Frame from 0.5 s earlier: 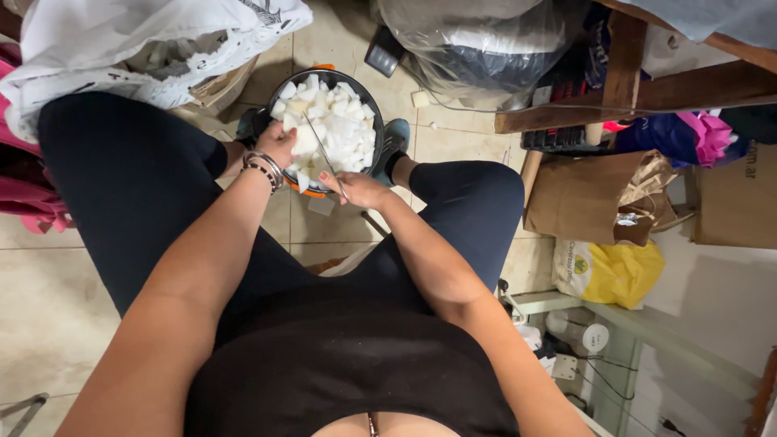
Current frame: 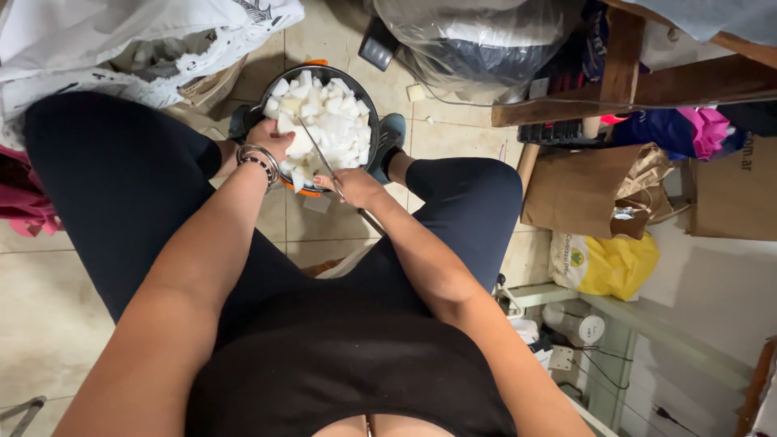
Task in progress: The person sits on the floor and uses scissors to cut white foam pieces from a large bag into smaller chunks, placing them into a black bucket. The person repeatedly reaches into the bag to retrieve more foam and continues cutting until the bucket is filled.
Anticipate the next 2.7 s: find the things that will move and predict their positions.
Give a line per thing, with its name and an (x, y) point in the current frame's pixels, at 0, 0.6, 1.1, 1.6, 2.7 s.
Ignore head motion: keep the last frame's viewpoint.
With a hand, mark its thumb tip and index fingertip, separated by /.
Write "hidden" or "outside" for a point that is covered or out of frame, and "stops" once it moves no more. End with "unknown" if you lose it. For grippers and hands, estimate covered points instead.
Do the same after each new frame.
left hand: (298, 134)/(285, 124) (284, 134)/(271, 125) (303, 125)/(279, 120) (296, 135)/(283, 132) (301, 142)/(298, 141)

